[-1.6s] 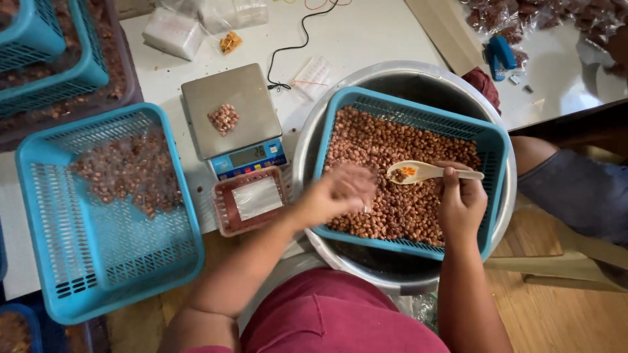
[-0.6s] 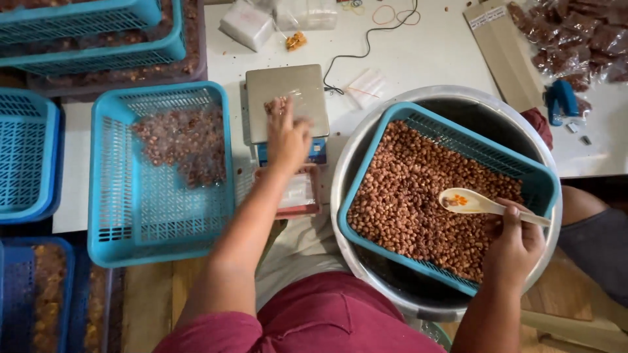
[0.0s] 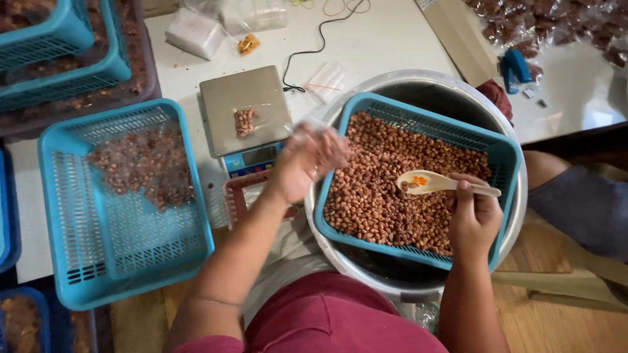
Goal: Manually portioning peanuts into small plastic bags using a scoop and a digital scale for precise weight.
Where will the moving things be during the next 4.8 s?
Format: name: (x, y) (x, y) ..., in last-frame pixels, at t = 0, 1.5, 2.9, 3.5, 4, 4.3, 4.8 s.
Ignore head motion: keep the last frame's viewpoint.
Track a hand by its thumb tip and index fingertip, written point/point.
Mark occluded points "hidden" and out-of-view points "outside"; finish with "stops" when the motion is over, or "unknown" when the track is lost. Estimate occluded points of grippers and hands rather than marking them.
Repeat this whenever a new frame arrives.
cream plastic spoon with orange flower: (438, 183) (407, 192) (425, 200) (400, 187) (394, 188) (403, 190) (415, 190)
small clear bag of peanuts: (319, 145) (231, 104) (288, 126) (376, 224) (380, 224) (350, 172) (234, 98)
small clear bag of peanuts: (248, 122) (286, 140) (229, 123) stops
left hand: (329, 151)/(325, 148) (275, 131)/(282, 131) (307, 115)/(294, 106) (386, 209)/(392, 203) (385, 203)/(384, 208) (359, 172)/(358, 183) (258, 121)/(237, 109)
right hand: (465, 181)/(452, 178) (430, 188)/(418, 187) (448, 196)/(438, 193) (424, 183)/(414, 180) (414, 181)/(404, 179) (424, 183)/(416, 182) (435, 186)/(426, 184)

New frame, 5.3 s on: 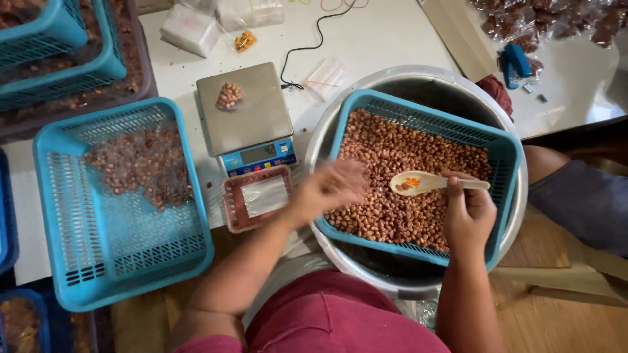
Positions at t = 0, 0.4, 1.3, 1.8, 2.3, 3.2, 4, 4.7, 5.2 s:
cream plastic spoon with orange flower: (430, 182) (445, 179) (435, 175) (445, 177) (446, 183) (410, 149) (412, 173) (437, 163) (435, 158)
small clear bag of peanuts: (230, 96) (230, 96) (230, 96) (230, 96) (238, 112) hidden hidden hidden hidden
small clear bag of peanuts: (345, 182) (381, 204) (368, 200) (300, 156) (233, 125) hidden hidden hidden hidden
small clear bag of peanuts: hidden hidden hidden hidden hidden hidden (265, 171) (377, 188) (384, 190)
left hand: (357, 195)/(356, 168) (387, 223)/(396, 191) (378, 221)/(381, 186) (317, 156)/(324, 151) (236, 115)/(236, 105) (247, 195)/(245, 187) (257, 164)/(273, 170) (385, 205)/(383, 194) (391, 208)/(395, 182)
right hand: (455, 175)/(444, 173) (476, 174)/(461, 172) (464, 170)/(451, 167) (474, 173)/(463, 171) (472, 178)/(464, 175) (432, 151)/(428, 146) (409, 174)/(404, 175) (455, 158)/(442, 159) (460, 149)/(445, 148)

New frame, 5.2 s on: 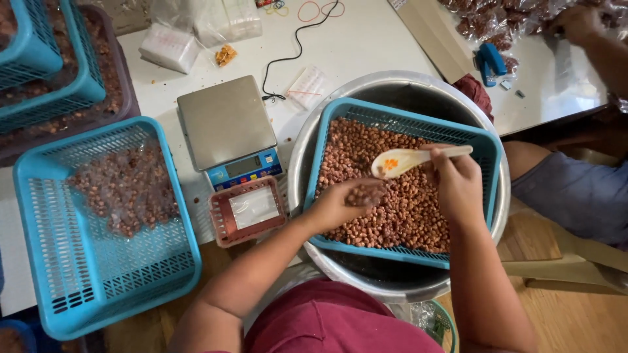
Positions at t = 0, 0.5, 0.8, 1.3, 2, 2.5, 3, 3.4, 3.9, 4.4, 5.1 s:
cream plastic spoon with orange flower: (412, 159) (402, 175) (409, 188) (403, 178) (395, 168) (394, 169) (426, 165) (412, 179) (411, 175) (412, 174) (428, 183)
small clear bag of peanuts: (365, 194) (243, 127) (231, 123) (231, 123) (231, 123) (231, 123) (231, 123) (231, 123) (356, 209) (359, 204) (229, 118)
small clear bag of peanuts: hidden hidden hidden hidden (337, 191) (360, 192) (274, 152) (219, 117) (210, 112) (210, 112) (292, 163)
left hand: (374, 211)/(376, 185) (261, 126)/(261, 122) (268, 161)/(255, 158) (253, 214)/(252, 199) (347, 200)/(344, 188) (364, 208)/(363, 193) (287, 149)/(293, 143) (252, 132)/(248, 123) (359, 227)/(366, 186) (372, 217)/(367, 185) (250, 118)/(234, 104)
right hand: (435, 149)/(421, 149) (412, 174)/(408, 173) (416, 185)/(413, 193) (416, 170)/(409, 175) (416, 159)/(407, 157) (412, 168)/(402, 165) (450, 157)/(440, 158) (431, 173)/(423, 170) (434, 170)/(424, 167) (436, 170)/(427, 164) (450, 180)/(443, 177)

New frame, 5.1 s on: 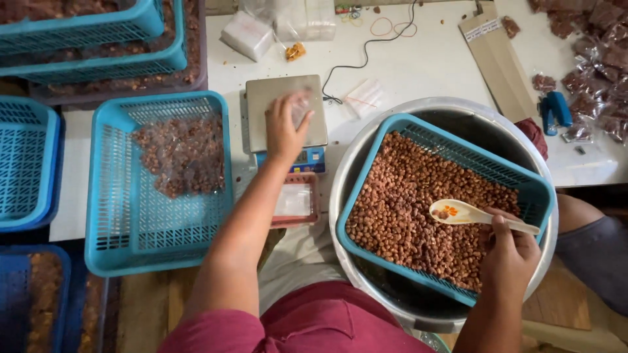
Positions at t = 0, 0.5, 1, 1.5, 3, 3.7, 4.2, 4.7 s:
cream plastic spoon with orange flower: (473, 215) (479, 217) (483, 219) (482, 218) (472, 211) (487, 220) (481, 210) (441, 189)
small clear bag of peanuts: (292, 110) (278, 118) (278, 118) (278, 118) (404, 222) (285, 136) (160, 169) hidden
small clear bag of peanuts: (344, 164) (385, 207) (392, 219) (392, 225) (287, 126) (286, 132) (167, 173) hidden
left hand: (312, 114)/(302, 97) (387, 199)/(392, 185) (396, 211)/(403, 208) (395, 207)/(402, 213) (404, 244)/(417, 205) (299, 140)/(296, 126) (149, 168)/(150, 162) (251, 182)/(251, 168)
right hand: (499, 216)/(491, 212) (504, 219)/(496, 214) (509, 221)/(500, 216) (508, 221)/(500, 215) (499, 208)/(486, 205) (513, 221)/(504, 214) (512, 209)/(504, 204) (463, 183)/(462, 185)

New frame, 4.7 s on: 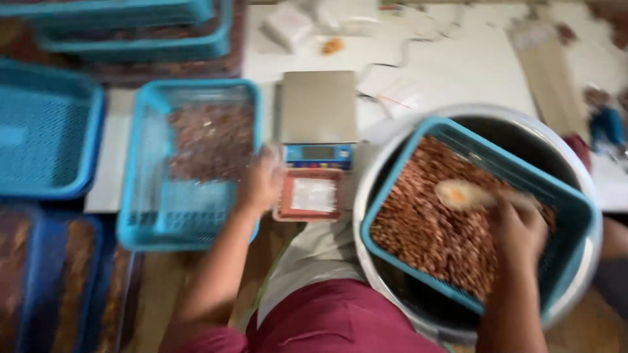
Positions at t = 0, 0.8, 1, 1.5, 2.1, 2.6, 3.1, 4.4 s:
cream plastic spoon with orange flower: (473, 197) (463, 218) (473, 221) (516, 210) (504, 212) (482, 232) (481, 218) (507, 224)
small clear bag of peanuts: hidden (316, 193) (331, 165) (434, 220) (409, 167) (319, 114) (319, 114) hidden
small clear bag of peanuts: hidden hidden hidden hidden hidden hidden (321, 188) (323, 123)
left hand: (278, 171)/(279, 157) (312, 184)/(310, 182) (340, 171)/(353, 173) (435, 231)/(434, 223) (409, 164)/(418, 173) (321, 184)/(322, 182) (312, 174)/(317, 174) (338, 136)/(335, 113)
right hand: (498, 193)/(496, 195) (475, 216)/(468, 216) (492, 218)/(485, 218) (541, 215)/(529, 204) (524, 223)/(514, 220) (501, 231)/(490, 232) (501, 216)/(490, 214) (535, 234)/(528, 225)

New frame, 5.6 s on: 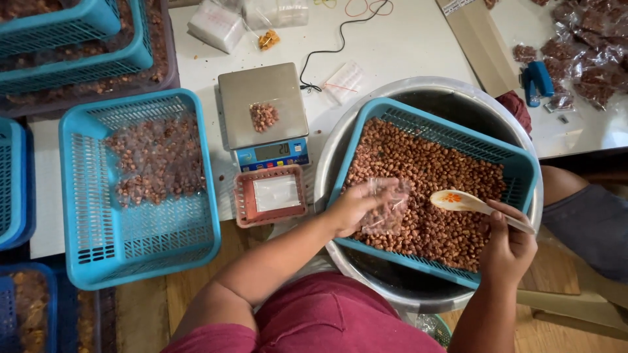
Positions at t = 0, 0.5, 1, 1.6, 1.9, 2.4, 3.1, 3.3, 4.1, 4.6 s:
cream plastic spoon with orange flower: (471, 205) (468, 204) (462, 211) (464, 214) (469, 216) (462, 214) (440, 206) (430, 201) (456, 200) (464, 204)
small clear bag of peanuts: (385, 206) (384, 216) (264, 97) (250, 98) (250, 98) (250, 98) (284, 95) (328, 135) (394, 214) (283, 146)
small clear bag of peanuts: (264, 116) (264, 116) (283, 123) (311, 133) (378, 198) (380, 210) (250, 116) stops
left hand: (386, 196)/(398, 182) (386, 196)/(396, 202) (275, 91)/(278, 90) (303, 118)/(313, 123) (378, 189)/(387, 177) (382, 193)/(385, 191) (292, 100)/(281, 83) (315, 124)/(321, 120) (391, 234)/(403, 198) (297, 138)/(297, 130)
right hand: (499, 212)/(493, 205) (495, 210)/(488, 204) (485, 214)/(478, 210) (487, 218)/(480, 213) (494, 221)/(487, 215) (486, 219)/(480, 214) (466, 202)/(455, 207) (450, 202)/(441, 203) (486, 198)/(473, 193) (494, 202)/(482, 200)

